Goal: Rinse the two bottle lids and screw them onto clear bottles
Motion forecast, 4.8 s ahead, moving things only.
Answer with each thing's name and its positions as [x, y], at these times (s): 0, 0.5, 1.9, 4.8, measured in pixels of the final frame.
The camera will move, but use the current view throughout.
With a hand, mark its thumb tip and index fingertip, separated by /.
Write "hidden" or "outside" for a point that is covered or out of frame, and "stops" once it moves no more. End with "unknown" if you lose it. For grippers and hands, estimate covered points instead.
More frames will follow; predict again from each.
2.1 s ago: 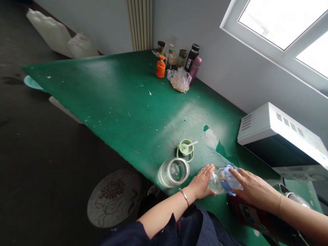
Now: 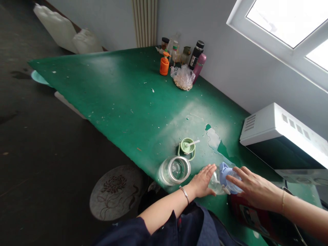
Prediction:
left hand: [216, 198]/[216, 167] [217, 198]/[216, 167] [217, 197]/[217, 167] [222, 202]/[217, 190]
right hand: [244, 192]/[227, 179] [238, 189]/[231, 172] [240, 187]/[231, 168] [247, 188]/[259, 171]

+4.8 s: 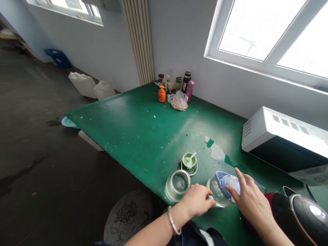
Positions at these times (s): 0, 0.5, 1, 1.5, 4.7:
blue bottle lid: [229, 184] [232, 193] stops
green bottle lid with straw: [189, 161] [192, 161] [202, 150] [216, 189] [175, 188]
left hand: [213, 201]/[210, 192] [193, 170]/[194, 151] [199, 151]/[200, 140] [168, 204]/[165, 172] unknown
right hand: [231, 184]/[239, 168] [214, 190]/[212, 183] [216, 162]/[217, 149] [210, 191]/[211, 167] [177, 194]/[162, 176]

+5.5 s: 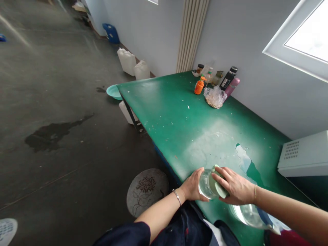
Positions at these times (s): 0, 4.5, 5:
green bottle lid with straw: [218, 182] hidden [216, 200]
clear plastic bottle: [206, 184] hidden [209, 201]

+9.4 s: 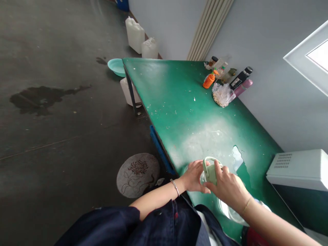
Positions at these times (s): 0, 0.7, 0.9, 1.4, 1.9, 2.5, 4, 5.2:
green bottle lid with straw: [213, 172] [215, 175] [218, 177] [216, 177] [220, 173] [230, 171] outside outside
clear plastic bottle: [204, 179] [206, 178] [206, 178] [207, 178] [210, 179] [217, 181] outside outside
left hand: [209, 194]/[211, 165] [210, 194]/[212, 164] [210, 196]/[213, 165] [214, 192]/[213, 164] [214, 190]/[214, 165] [227, 192]/[228, 162] outside/[282, 230] outside/[279, 229]
right hand: [209, 186]/[216, 162] [215, 192]/[211, 169] [223, 198]/[210, 175] [217, 191]/[210, 170] [212, 174]/[222, 163] [225, 183]/[232, 158] outside outside

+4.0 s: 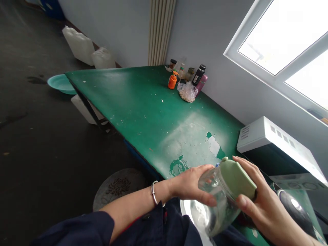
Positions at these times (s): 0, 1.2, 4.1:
clear plastic bottle: [213, 204] [212, 199] [209, 186]
left hand: [215, 211]/[218, 178] [211, 192]/[219, 179] [211, 189]/[226, 169]
right hand: [237, 200]/[236, 165] [247, 195]/[239, 168] unknown

